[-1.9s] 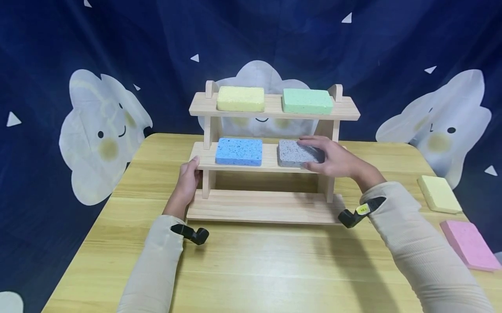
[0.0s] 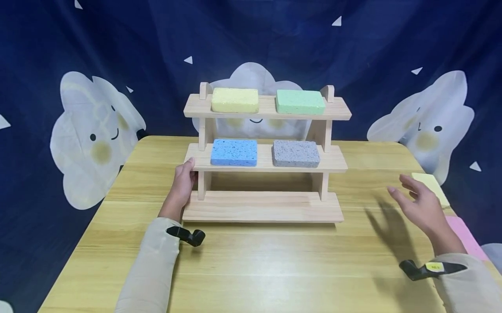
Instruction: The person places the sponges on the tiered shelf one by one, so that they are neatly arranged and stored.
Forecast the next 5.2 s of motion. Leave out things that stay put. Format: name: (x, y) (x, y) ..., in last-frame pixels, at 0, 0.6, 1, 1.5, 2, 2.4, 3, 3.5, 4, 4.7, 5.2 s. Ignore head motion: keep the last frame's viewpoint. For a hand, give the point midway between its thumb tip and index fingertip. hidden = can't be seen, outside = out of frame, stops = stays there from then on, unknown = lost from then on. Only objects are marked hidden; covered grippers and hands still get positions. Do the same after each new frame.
pink sponge: (466, 238) (466, 238) (466, 238) (455, 235) (453, 233) (439, 228) (411, 207) (390, 199) (372, 196) (333, 197) (299, 200)
right hand: (398, 181) (439, 204) (457, 220) (465, 236) (459, 238) (446, 232) (415, 209) (395, 201) (373, 199) (334, 202) (299, 204)

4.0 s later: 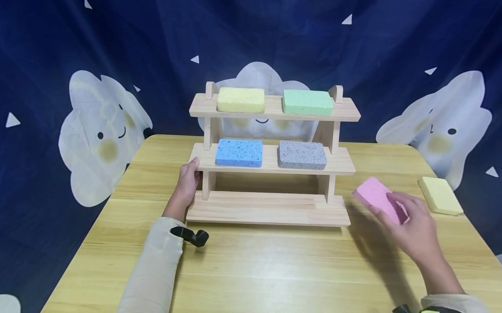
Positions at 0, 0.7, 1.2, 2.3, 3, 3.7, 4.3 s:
pink sponge: (380, 201) (339, 201) (304, 203) (242, 203) (233, 204) stops
right hand: (382, 204) (340, 206) (304, 207) (241, 206) (231, 208) (254, 205) (310, 200)

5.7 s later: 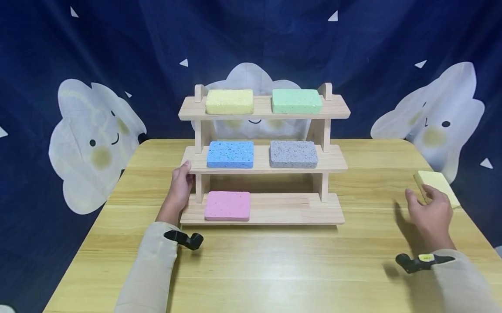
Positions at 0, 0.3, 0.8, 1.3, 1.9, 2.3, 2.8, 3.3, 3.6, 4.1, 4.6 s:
pale yellow sponge: (437, 188) (435, 187) (436, 188) (435, 189) (426, 190) (412, 193) (383, 195) (361, 198) (349, 201) (298, 207) (291, 207)
right hand: (420, 189) (437, 192) (440, 204) (443, 202) (438, 204) (426, 206) (396, 208) (376, 212) (368, 215) (317, 211) (307, 210)

